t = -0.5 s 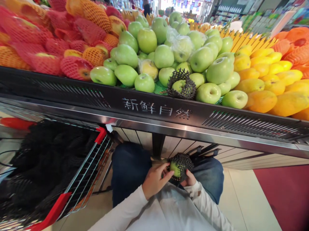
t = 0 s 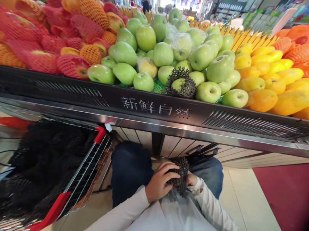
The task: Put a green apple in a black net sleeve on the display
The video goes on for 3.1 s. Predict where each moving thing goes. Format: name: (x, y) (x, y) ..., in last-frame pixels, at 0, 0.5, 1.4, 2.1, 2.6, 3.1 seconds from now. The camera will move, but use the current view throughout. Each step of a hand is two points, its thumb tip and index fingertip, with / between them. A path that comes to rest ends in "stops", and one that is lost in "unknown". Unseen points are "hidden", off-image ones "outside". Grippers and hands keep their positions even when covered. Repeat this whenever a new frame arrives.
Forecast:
green apple in black net sleeve: (179, 174) (180, 174) (177, 178) (175, 145) (160, 78) (156, 77)
left hand: (174, 180)/(180, 176) (165, 174)/(171, 171) (175, 187)/(180, 167) (163, 162)/(163, 161) unknown

